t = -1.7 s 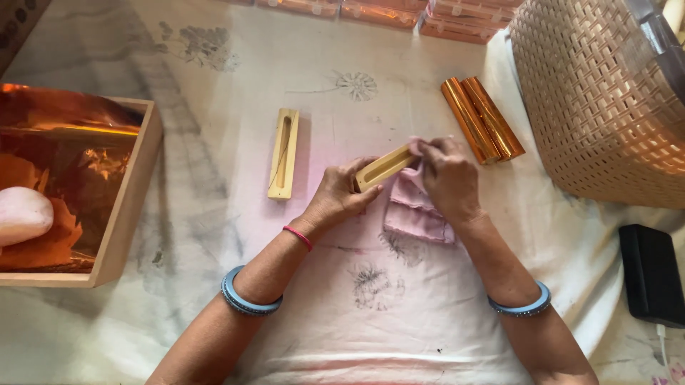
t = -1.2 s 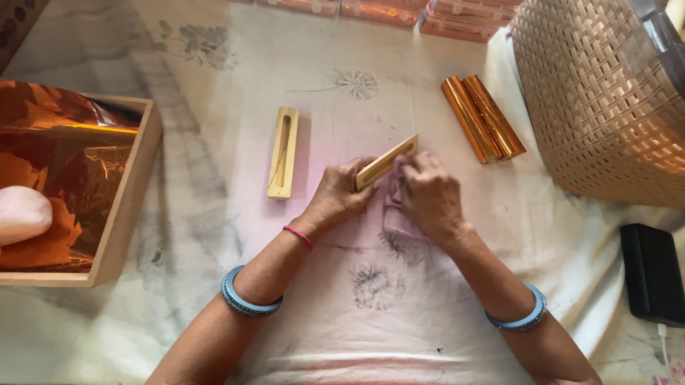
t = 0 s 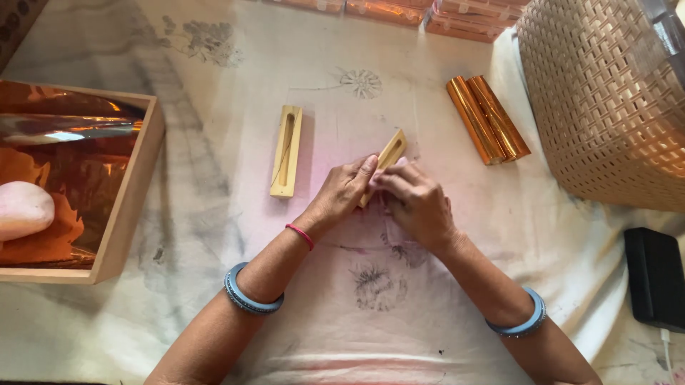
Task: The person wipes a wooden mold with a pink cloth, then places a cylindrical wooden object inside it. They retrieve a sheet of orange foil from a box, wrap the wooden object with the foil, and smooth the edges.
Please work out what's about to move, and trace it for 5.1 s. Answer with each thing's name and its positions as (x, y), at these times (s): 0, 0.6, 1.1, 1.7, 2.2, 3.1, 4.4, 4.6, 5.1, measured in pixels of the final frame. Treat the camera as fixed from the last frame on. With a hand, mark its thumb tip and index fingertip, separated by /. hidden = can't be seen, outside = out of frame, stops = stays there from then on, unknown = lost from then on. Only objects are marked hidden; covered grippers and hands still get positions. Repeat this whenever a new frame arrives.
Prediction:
wooden mold half with empty groove: (383, 164) (388, 164) (387, 165) (388, 166) (385, 162) (385, 164) (384, 163) (385, 168) (406, 178)
pink cloth: (396, 203) (435, 212) (402, 205) (404, 206) (395, 209) (396, 210) (395, 210) (402, 203) (420, 204)
left hand: (375, 158)/(384, 159) (373, 158)/(383, 155) (377, 166)/(388, 158) (376, 168)/(387, 159) (376, 166)/(386, 157) (372, 164)/(385, 158) (374, 159)/(386, 162) (381, 168)/(388, 160) (402, 204)/(397, 175)
right hand: (383, 190)/(375, 178) (368, 203)/(362, 192) (402, 166)/(399, 158) (410, 163)/(406, 155) (386, 181)/(382, 171) (391, 182)/(382, 173) (391, 179)/(381, 162) (404, 159)/(402, 143) (431, 142)/(431, 136)

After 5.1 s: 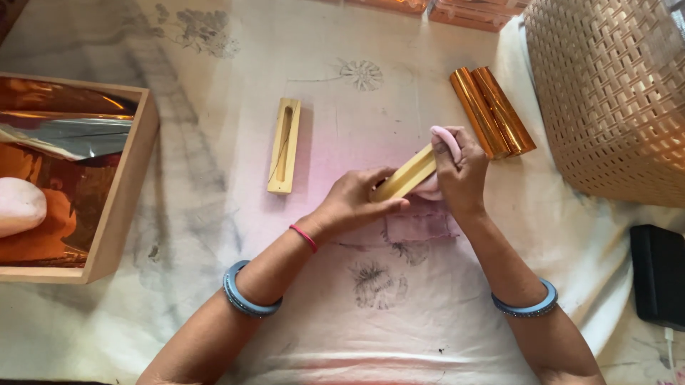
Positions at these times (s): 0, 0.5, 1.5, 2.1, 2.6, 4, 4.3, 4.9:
wooden mold half with empty groove: (409, 174) (384, 161) (376, 146) (376, 149) (398, 180) (345, 151) (348, 152) (359, 163)
pink cloth: (423, 200) (407, 184) (430, 207) (421, 210) (413, 196) (403, 199) (386, 201) (350, 138)
left hand: (404, 200)/(399, 170) (377, 155)/(394, 166) (367, 148)/(387, 167) (339, 140)/(378, 150) (394, 171)/(405, 190) (350, 142)/(345, 135) (334, 136)/(344, 124) (332, 134)/(380, 132)
right hand: (434, 137)/(435, 131) (390, 175)/(393, 139) (382, 181)/(397, 139) (364, 213)/(354, 165) (422, 150)/(438, 114) (384, 181)/(398, 146) (385, 224)/(381, 181) (354, 153)/(350, 119)

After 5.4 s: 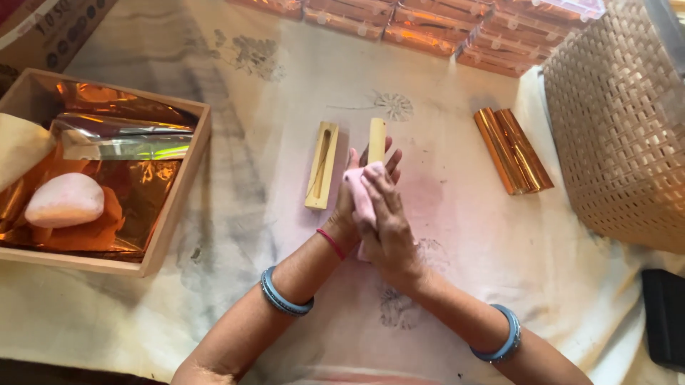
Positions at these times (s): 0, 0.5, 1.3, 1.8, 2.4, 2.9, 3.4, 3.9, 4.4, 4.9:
wooden mold half with empty groove: (376, 164) (409, 180) (419, 195) (417, 194) (424, 191) (423, 187) (420, 188) (423, 187) (391, 128) (323, 141)
pink cloth: (363, 195) (398, 167) (453, 164) (431, 198) (445, 207) (461, 208) (466, 205) (472, 193) stops
left hand: (350, 151)/(388, 141) (376, 156)/(423, 162) (419, 207)/(412, 176) (408, 209)/(407, 155) (403, 210)/(413, 160) (405, 212)/(419, 166) (408, 209)/(413, 182) (403, 199)/(416, 179) (374, 162)/(389, 123) (314, 170)/(330, 135)
right hand: (366, 209)/(368, 174) (397, 172)/(397, 145) (453, 153)/(457, 162) (432, 210)/(426, 188) (428, 217)/(412, 200) (426, 217)/(411, 204) (438, 210)/(428, 194) (463, 196)/(460, 184) (447, 192)/(459, 174) (450, 193)/(457, 177)

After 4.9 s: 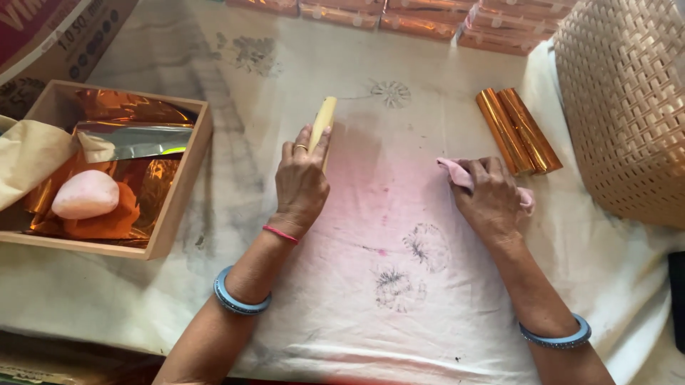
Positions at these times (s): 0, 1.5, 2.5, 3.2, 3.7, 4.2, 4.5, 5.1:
wooden mold half with empty groove: (319, 134) (380, 179) (381, 173) (371, 187) (373, 193) stops
wooden mold half with thin wire: hidden (383, 188) (379, 189) (368, 197) (371, 204) (373, 206) hidden hidden
pink cloth: (471, 180) (517, 237) (538, 237) stops
left hand: (312, 163)/(326, 128) (359, 179)/(352, 146) (309, 138)/(340, 130) (312, 138)/(343, 131) (309, 138)/(342, 132) (318, 141)/(349, 136) (319, 142)/(350, 137) (344, 152)/(360, 147)
right hand: (454, 181)/(461, 164) (493, 249)/(506, 214) (406, 185)/(406, 170) (387, 204)/(382, 178) (389, 209)/(383, 181) stops

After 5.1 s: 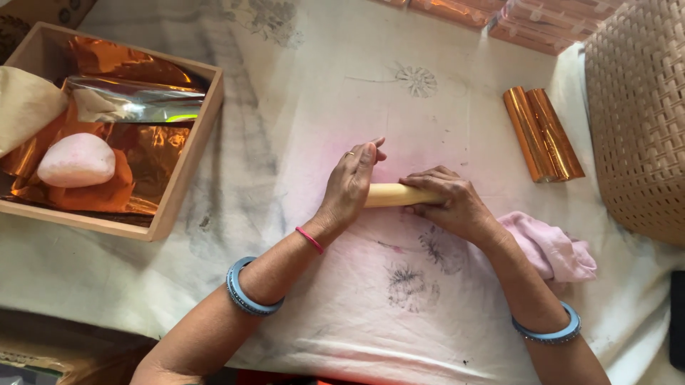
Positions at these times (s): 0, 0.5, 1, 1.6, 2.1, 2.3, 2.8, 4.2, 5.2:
wooden mold half with empty groove: (396, 195) (451, 145) (461, 150) (475, 141) (474, 138) (473, 140) (472, 141) (461, 145) (460, 149)
orange foil sheet with silver back: (137, 105) (137, 105) (137, 105) (137, 105) (137, 105) (137, 105) (137, 105) (137, 105) (132, 86)
left hand: (368, 145)/(381, 140) (356, 142)/(366, 134) (371, 154)/(375, 145) (385, 168)/(382, 160) (392, 177)/(386, 168) (391, 179)/(384, 170) (393, 184)/(384, 178) (266, 139)/(270, 137) (146, 117)/(150, 97)
right hand: (408, 213)/(403, 180) (449, 173)/(463, 146) (458, 167)/(489, 144) (478, 157)/(492, 136) (472, 160)/(487, 136) (470, 157)/(488, 136) (469, 157)/(487, 139) (463, 160)/(475, 139) (457, 168)/(472, 143)

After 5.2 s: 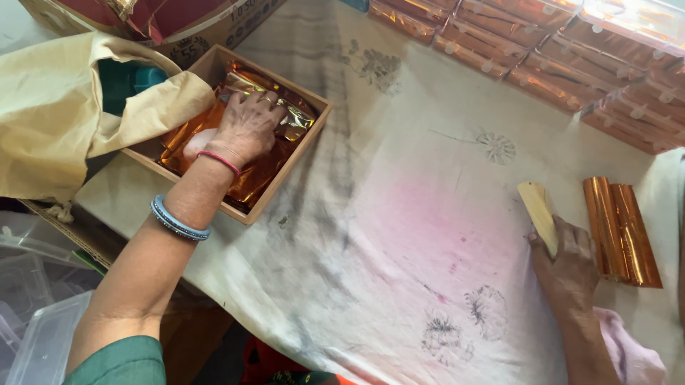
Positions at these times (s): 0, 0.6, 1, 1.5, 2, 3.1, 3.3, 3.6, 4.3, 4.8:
wooden mold half with empty groove: (538, 218) (539, 218) (539, 218) (549, 216) (542, 219) (517, 222) stops
wooden mold half with thin wire: (547, 215) (549, 214) (549, 214) (549, 214) (550, 214) (534, 218) stops
orange foil sheet with silver back: (270, 107) (269, 110) (270, 111) (272, 108) (268, 103) (274, 111) (277, 114) (270, 108) (260, 97) (240, 89)
left hand: (271, 130)/(278, 116) (274, 109)/(278, 109) (267, 132)/(274, 115) (272, 129)/(277, 116) (276, 115)/(280, 113) (279, 78)/(277, 77) (274, 69)/(267, 79) (307, 93)/(281, 117) (287, 84)/(280, 90) (281, 74)/(280, 105)
right hand: (532, 237)/(557, 217) (534, 237)/(558, 216) (532, 237)/(559, 217) (546, 230)/(568, 220) (533, 235)/(562, 223) (310, 111)/(308, 86) (316, 110)/(318, 103) (312, 115)/(319, 111) (314, 110)/(322, 92) (292, 123)/(294, 106)

